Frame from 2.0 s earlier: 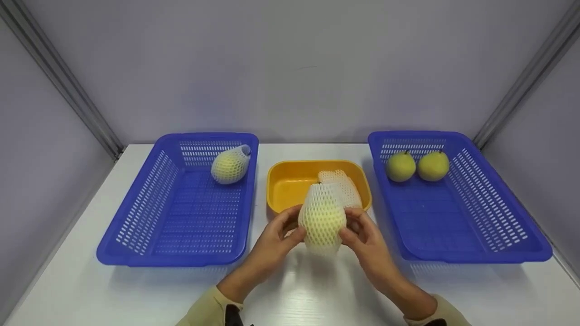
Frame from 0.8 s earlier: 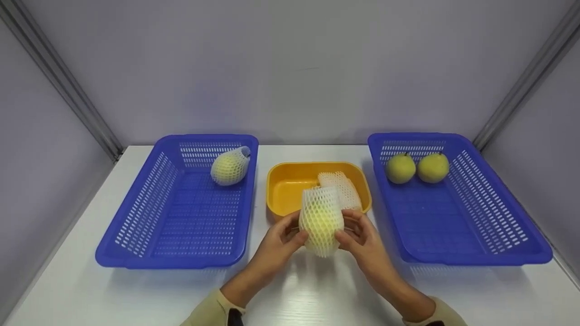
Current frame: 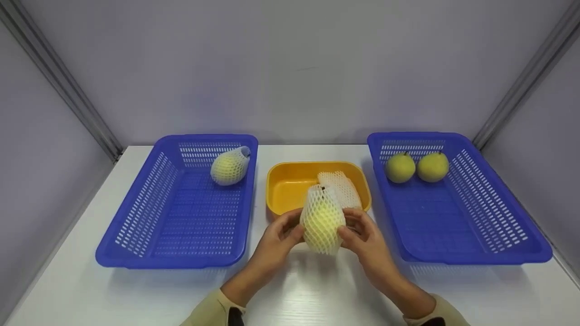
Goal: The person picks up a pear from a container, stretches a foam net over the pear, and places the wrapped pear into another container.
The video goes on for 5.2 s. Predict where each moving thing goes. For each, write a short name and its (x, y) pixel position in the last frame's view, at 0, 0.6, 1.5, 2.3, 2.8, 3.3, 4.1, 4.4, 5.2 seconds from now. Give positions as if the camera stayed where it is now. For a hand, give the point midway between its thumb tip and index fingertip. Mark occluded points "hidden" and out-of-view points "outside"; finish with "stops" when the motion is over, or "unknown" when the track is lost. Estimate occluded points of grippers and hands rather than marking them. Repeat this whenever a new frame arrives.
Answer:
pear wrapped in white foam net: (323, 223) (321, 224) (325, 230) (325, 231) (313, 232) (299, 232) (212, 194) (193, 181) (180, 145)
left hand: (308, 215) (310, 217) (318, 226) (318, 228) (311, 230) (299, 227) (210, 193) (191, 181) (179, 151)
right hand: (338, 218) (336, 219) (335, 227) (335, 229) (331, 219) (317, 222) (258, 257) (247, 257) (240, 256)

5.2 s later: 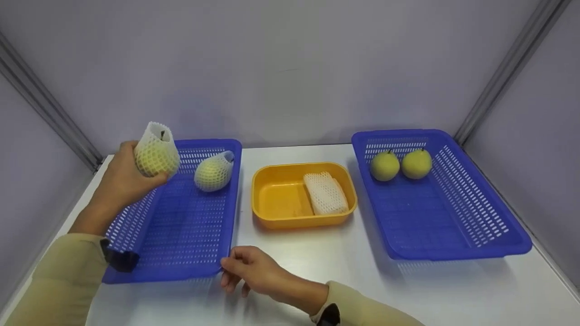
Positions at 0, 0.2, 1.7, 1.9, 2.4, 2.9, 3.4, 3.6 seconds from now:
pear wrapped in white foam net: (157, 154) (160, 152) (185, 169) (184, 170) (184, 170) (179, 176) stops
left hand: (159, 159) (160, 158) (184, 174) (184, 174) (181, 173) (176, 146) (189, 137) (201, 140)
right hand: (225, 264) (225, 265) (225, 266) (225, 267) (225, 266) (242, 253) (283, 213) (309, 185)

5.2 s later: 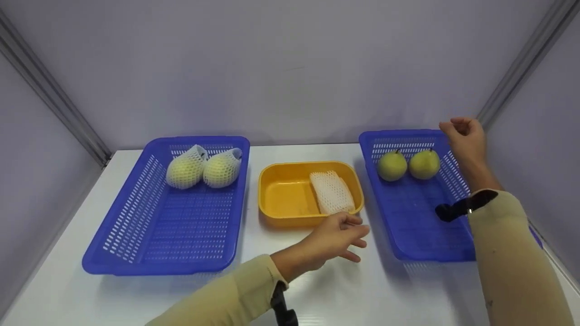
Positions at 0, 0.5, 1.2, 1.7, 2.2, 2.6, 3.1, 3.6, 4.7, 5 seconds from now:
yellow-green pear: (424, 165) (424, 165) (423, 164) (424, 164) (425, 165) (430, 162) (442, 152) (441, 143) (348, 207) (341, 220)
left hand: (367, 224) (397, 238) (402, 244) (401, 244) (401, 244) (400, 244) (401, 244) (386, 233) (348, 203) (342, 215)
right hand: (444, 121) (431, 138) (421, 151) (420, 154) (420, 156) (423, 155) (430, 144) (427, 134) (346, 191) (348, 201)

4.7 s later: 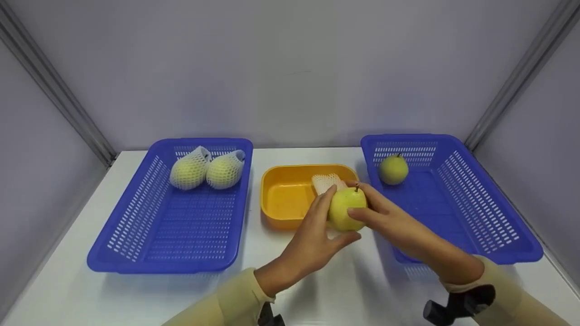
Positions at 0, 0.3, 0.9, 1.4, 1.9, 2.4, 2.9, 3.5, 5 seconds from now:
yellow-green pear: (348, 209) (341, 222) (321, 270) (318, 276) (318, 265) stops
left hand: (348, 205) (342, 217) (324, 269) (320, 276) (319, 264) (312, 259) (296, 231) (293, 221) (290, 219)
right hand: (347, 193) (348, 203) (325, 257) (321, 264) (320, 252) (321, 253) (328, 250) (341, 193) (343, 197)

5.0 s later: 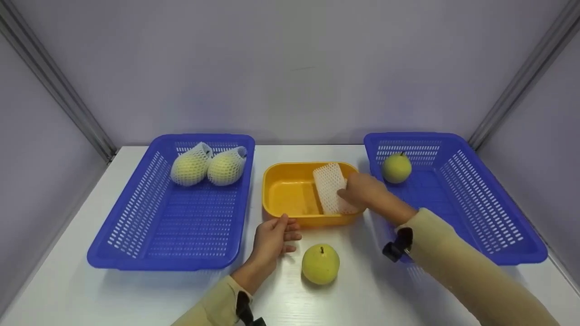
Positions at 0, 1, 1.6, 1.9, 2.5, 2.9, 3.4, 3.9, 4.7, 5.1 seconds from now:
white foam net sleeve: (333, 187) (326, 173) (314, 195) (320, 214) (319, 219) (317, 234) (324, 226) (323, 251) stops
left hand: (292, 217) (290, 218) (304, 207) (316, 216) (310, 212) (305, 207) (304, 212) (306, 239) (311, 244) (321, 254)
right hand: (345, 195) (342, 184) (334, 200) (332, 210) (328, 211) (328, 225) (336, 218) (334, 244) (328, 244) (325, 254)

